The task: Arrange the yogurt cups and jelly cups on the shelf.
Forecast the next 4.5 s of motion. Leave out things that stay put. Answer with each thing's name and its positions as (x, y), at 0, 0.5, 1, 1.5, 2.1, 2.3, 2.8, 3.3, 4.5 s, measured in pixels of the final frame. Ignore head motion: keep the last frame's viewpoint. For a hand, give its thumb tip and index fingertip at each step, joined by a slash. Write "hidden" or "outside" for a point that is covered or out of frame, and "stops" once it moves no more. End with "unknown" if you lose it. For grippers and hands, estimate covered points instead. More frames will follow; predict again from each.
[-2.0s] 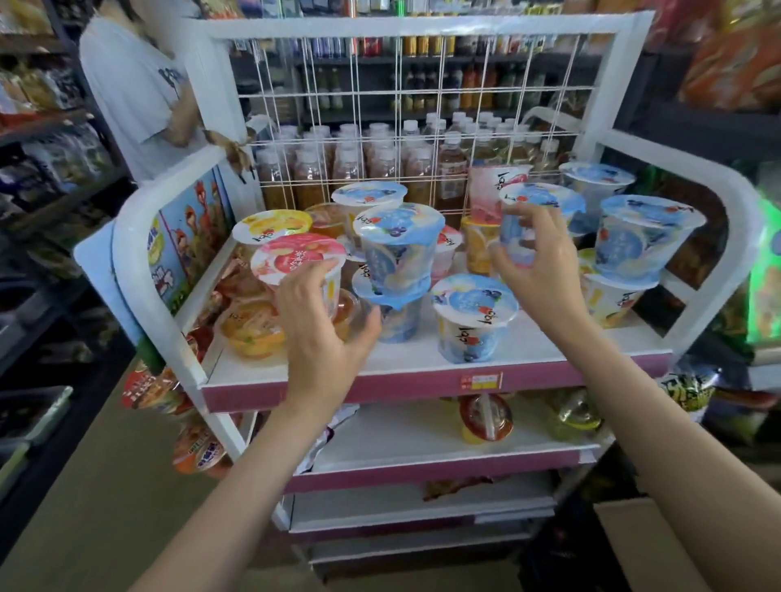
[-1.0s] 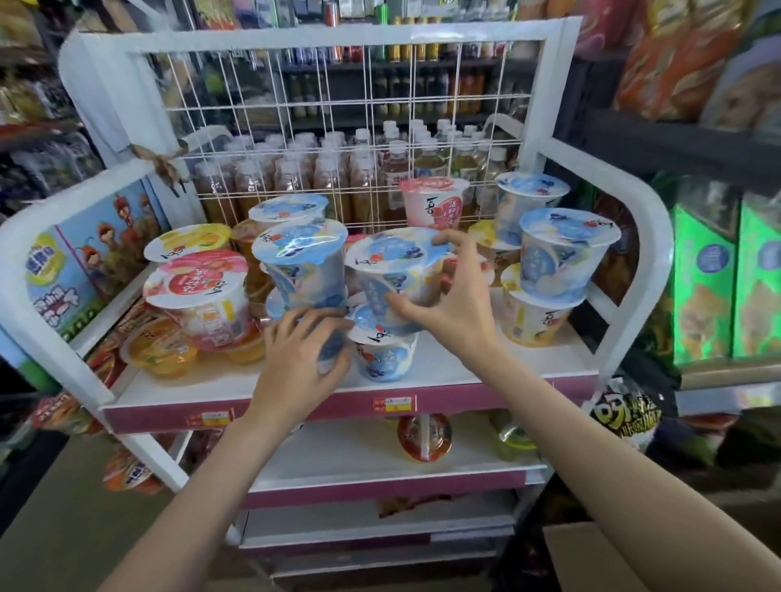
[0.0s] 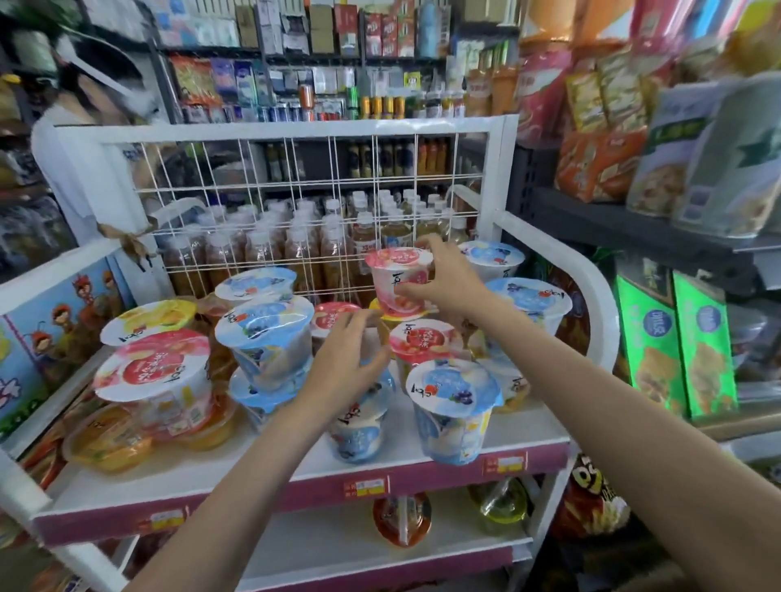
pink yogurt cup: (399, 280) (384, 275) (330, 281) stops
yellow yogurt cup: (388, 321) (388, 321) (388, 321) (386, 308) (553, 229) (581, 236) (504, 247) (504, 281) (511, 315)
blue yogurt cup: (531, 306) (531, 306) (531, 306) (531, 306) (531, 306) (523, 313) (409, 274) (410, 279) (378, 306)
left hand: (392, 337)/(388, 304) (374, 324)/(355, 301) (368, 332)/(349, 307) (371, 331)/(351, 297) (532, 333)/(504, 264) (555, 320)/(508, 256) (434, 277)/(387, 239) (430, 276)/(394, 265) (448, 282)/(440, 254)
right hand: (392, 288)/(412, 243) (366, 268)/(387, 242) (324, 284)/(334, 256) (373, 310)/(390, 284) (526, 224)/(548, 179) (552, 244)/(576, 193) (487, 266)/(497, 209) (488, 293)/(498, 246) (483, 320)/(534, 282)

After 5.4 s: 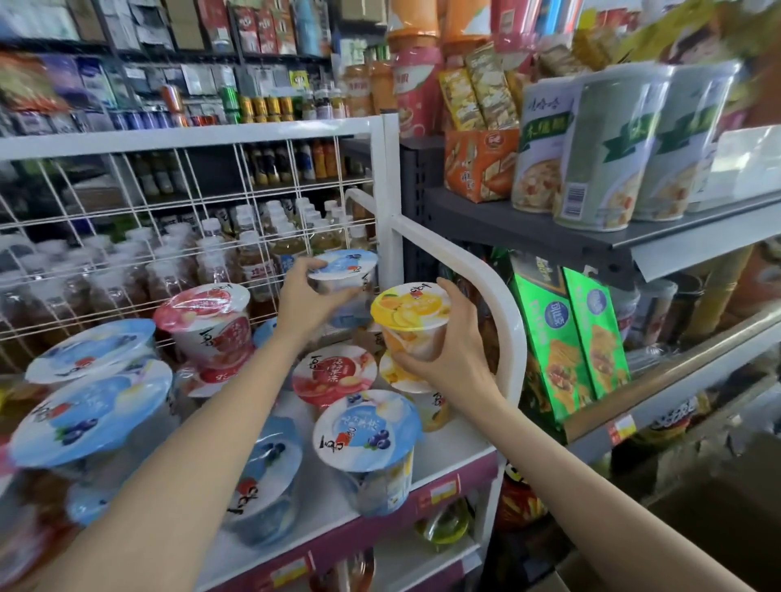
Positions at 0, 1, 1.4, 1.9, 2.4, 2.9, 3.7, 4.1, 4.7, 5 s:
blue yogurt cup: (369, 450) (369, 450) (369, 450) (369, 450) (369, 450) (366, 449) (426, 408) (431, 401) (429, 406) (415, 392)
yellow yogurt cup: (412, 323) (373, 293) (377, 290) (365, 291) (373, 292) stops
blue yogurt cup: (343, 283) (294, 300) (293, 303) (298, 303) (311, 308) stops
pink yogurt cup: (333, 377) (333, 377) (333, 377) (333, 377) (333, 377) (333, 377) (337, 399) (338, 403) (345, 414) (343, 419)
yellow yogurt cup: (419, 393) (419, 393) (419, 393) (419, 393) (412, 373) (395, 362) stops
left hand: (356, 286)/(326, 265) (322, 335)/(306, 283) (318, 338)/(302, 294) (320, 341)/(303, 289) (320, 410)/(327, 383) (307, 473)/(311, 409) (370, 391)/(312, 341) (366, 396)/(305, 338) (371, 417)/(326, 355) (360, 437)/(319, 351)
right hand: (394, 349)/(438, 276) (383, 317)/(334, 261) (399, 309)/(376, 265) (386, 291)/(369, 272) (430, 392)/(401, 355) (348, 481)/(340, 400) (407, 433)/(413, 348) (413, 424)/(418, 339) (411, 423)/(417, 348) (403, 419)/(410, 337)

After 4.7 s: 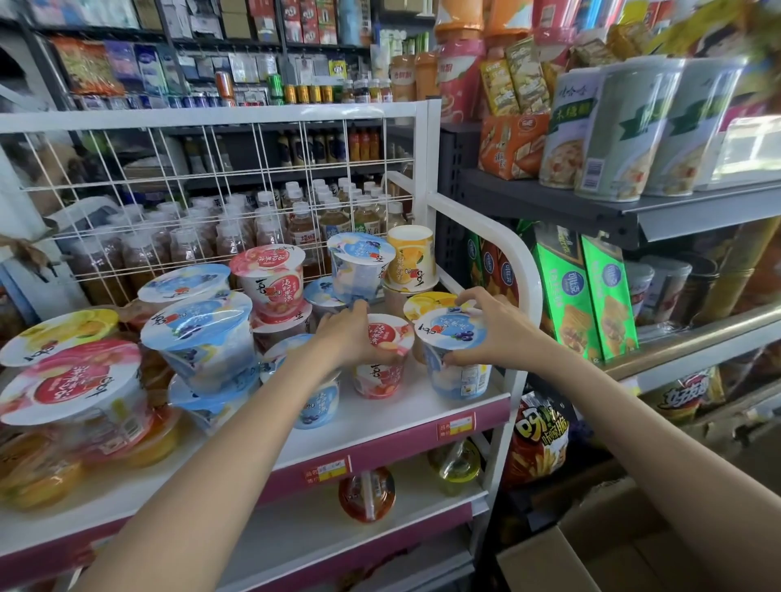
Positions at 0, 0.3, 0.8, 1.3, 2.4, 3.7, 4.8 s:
blue yogurt cup: (455, 352) (444, 335) (444, 357) (432, 361) (433, 367) (430, 385) (430, 385)
blue yogurt cup: (307, 385) (307, 385) (309, 398) (317, 409) (322, 358) (429, 325) (429, 325)
blue yogurt cup: (359, 265) (359, 265) (359, 265) (359, 265) (359, 265) (359, 265) (304, 276)
left hand: (405, 355)/(368, 306) (397, 368)/(364, 299) (350, 391)/(325, 331) (363, 410)/(339, 323) (359, 340)/(337, 256) (321, 314)/(332, 282) (232, 349)/(239, 290)
right hand: (441, 357)/(449, 299) (435, 350)/(444, 287) (429, 369)/(440, 314) (412, 376)/(430, 323) (405, 358)/(420, 307) (376, 292)/(380, 245) (288, 283)/(276, 236)

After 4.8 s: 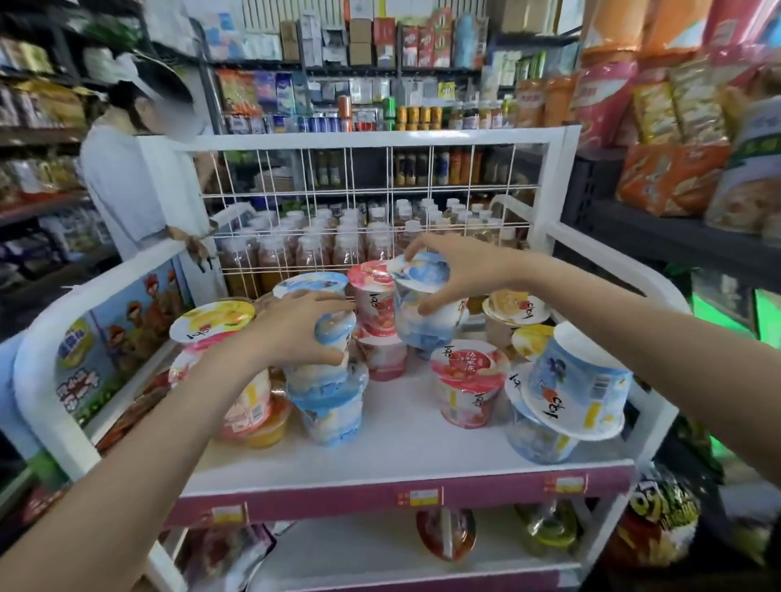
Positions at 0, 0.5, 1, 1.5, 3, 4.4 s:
blue yogurt cup: (434, 325) (434, 325) (431, 323) (428, 227) (374, 248) (374, 248)
blue yogurt cup: (427, 299) (403, 407) (404, 398) stops
pink yogurt cup: (234, 397) (234, 397) (234, 397) (234, 397) (234, 397) (408, 289)
left hand: (354, 360)/(360, 302) (353, 344)/(364, 293) (388, 313)/(396, 277) (367, 293)/(364, 268) (325, 323)/(327, 285) (354, 292)/(342, 225)
right hand: (411, 303)/(403, 255) (387, 402)/(395, 340) (421, 326)/(440, 300) (407, 209)/(437, 192) (418, 294)/(429, 262) (400, 311)/(453, 223)

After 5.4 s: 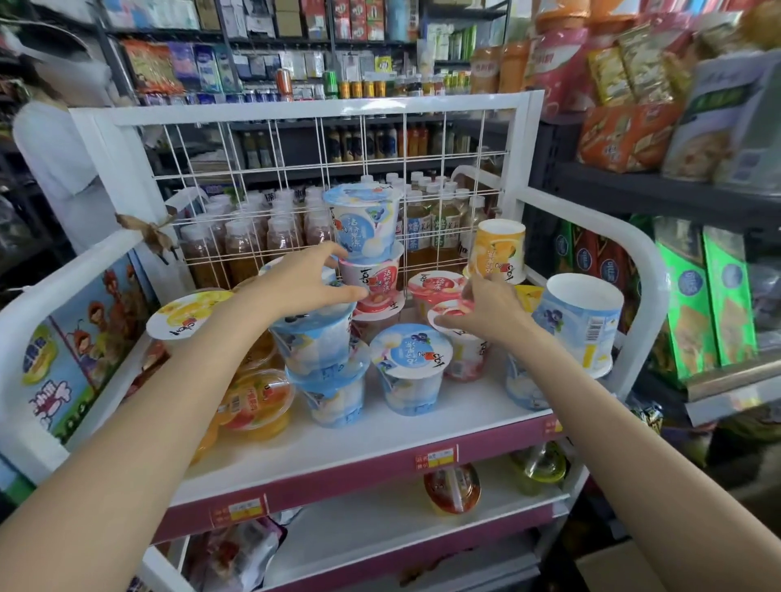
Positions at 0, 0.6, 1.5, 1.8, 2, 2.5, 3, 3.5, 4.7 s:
pink yogurt cup: (372, 282) (372, 282) (372, 282) (372, 282) (372, 282) (372, 282) (372, 282) (373, 266) (419, 291)
pink yogurt cup: (378, 321) (378, 321) (378, 321) (378, 321) (378, 321) (378, 321) (378, 321) (378, 321) (365, 299)
blue yogurt cup: (364, 221) (364, 221) (364, 221) (365, 220) (358, 212) (208, 256) (211, 271) (189, 270) (189, 270)
pink yogurt cup: (436, 293) (425, 289) (469, 287) stops
left hand: (370, 289)/(352, 252) (372, 286)/(351, 251) (365, 241)/(314, 186) (389, 213)/(325, 148) (377, 192)/(315, 136) (228, 219)/(145, 175) (248, 237)/(187, 183) (350, 245)/(329, 218) (340, 266)/(330, 253)
right hand: (433, 317)/(465, 295) (414, 307)/(428, 276) (405, 238)/(413, 193) (388, 198)/(391, 181) (388, 189)/(383, 168) (329, 218)/(322, 203) (330, 234)/(326, 217) (362, 266)/(352, 231) (376, 321)/(343, 275)

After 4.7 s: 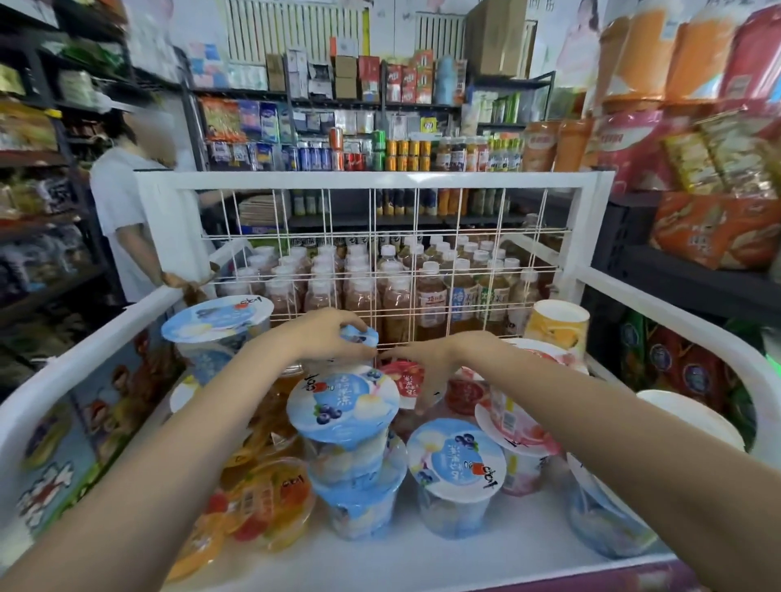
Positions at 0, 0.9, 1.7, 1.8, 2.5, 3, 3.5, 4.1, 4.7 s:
pink yogurt cup: (403, 381) (474, 329) stops
blue yogurt cup: (220, 336) (220, 336) (220, 336) (220, 336) (220, 336) (220, 336) (220, 336) (229, 345) (320, 254)
blue yogurt cup: (455, 476) (455, 476) (453, 483) (448, 478) (419, 412) (415, 400) (412, 396) (409, 403) (409, 403)
left hand: (381, 350)/(371, 329) (406, 339)/(398, 312) (410, 413)/(393, 366) (402, 419)/(389, 372) (370, 410)/(378, 374) (372, 413)/(379, 375) (371, 406)/(376, 376) (215, 359)/(200, 314) (257, 337)/(218, 267)
right hand: (413, 410)/(380, 349) (456, 334)/(463, 288) (467, 510)/(436, 446) (459, 499)/(437, 444) (437, 443)/(414, 401) (409, 413)/(401, 376) (422, 401)/(406, 369) (271, 322)/(278, 269) (279, 232)/(317, 188)

